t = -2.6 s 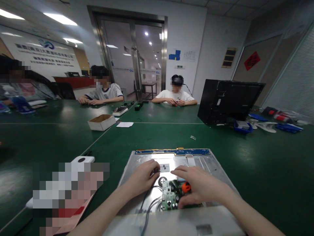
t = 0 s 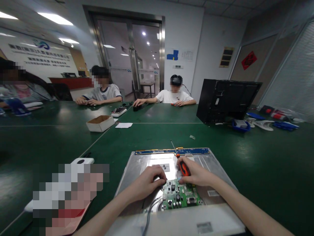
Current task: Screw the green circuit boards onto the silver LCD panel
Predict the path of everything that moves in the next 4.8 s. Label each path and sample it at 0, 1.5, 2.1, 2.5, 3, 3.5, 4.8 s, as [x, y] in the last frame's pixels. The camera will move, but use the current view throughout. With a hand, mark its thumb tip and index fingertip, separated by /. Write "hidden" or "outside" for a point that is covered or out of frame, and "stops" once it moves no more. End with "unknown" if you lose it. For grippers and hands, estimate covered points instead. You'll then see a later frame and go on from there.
orange and black screwdriver: [183, 165] [190, 151] [159, 148] [174, 150] [167, 161] stops
right hand: [180, 184]/[178, 168] [190, 146]/[186, 149] [160, 151]/[154, 140] [174, 156]/[171, 150] [167, 165]/[165, 160] [166, 166]/[163, 162] [166, 165]/[166, 160]

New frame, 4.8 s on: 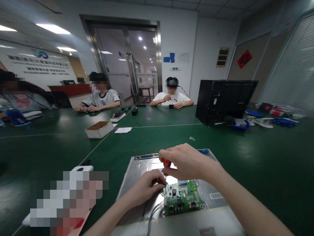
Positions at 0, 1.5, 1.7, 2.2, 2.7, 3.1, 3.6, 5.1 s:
right hand: [165, 170]/[164, 165] [165, 169]/[164, 164] [165, 172]/[165, 165] [163, 168]/[164, 164] [167, 172]/[160, 168] [157, 172]/[164, 169] [167, 172]/[161, 167] [163, 170]/[162, 165]

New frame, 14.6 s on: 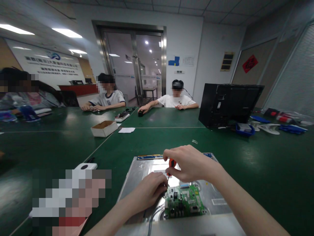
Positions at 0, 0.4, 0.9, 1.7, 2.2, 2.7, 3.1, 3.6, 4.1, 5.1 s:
right hand: [170, 170]/[165, 164] [168, 169]/[169, 164] [169, 169]/[169, 165] [165, 168]/[169, 164] [166, 167]/[168, 163] [165, 167]/[167, 164] [167, 171]/[167, 164] [171, 170]/[165, 164] [169, 170]/[166, 165] [165, 173]/[170, 169]

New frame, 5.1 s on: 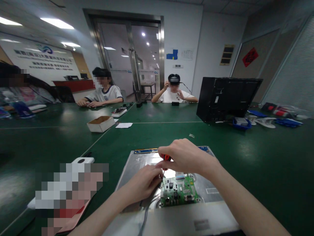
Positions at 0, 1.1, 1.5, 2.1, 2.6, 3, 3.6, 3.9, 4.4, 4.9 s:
right hand: [159, 165]/[164, 161] [159, 165]/[160, 157] [164, 166]/[157, 159] [164, 165]/[158, 159] [165, 163]/[159, 158] [159, 161]/[162, 157] [161, 161]/[160, 156] [158, 167]/[156, 157] [164, 163]/[158, 155] [164, 162]/[160, 157]

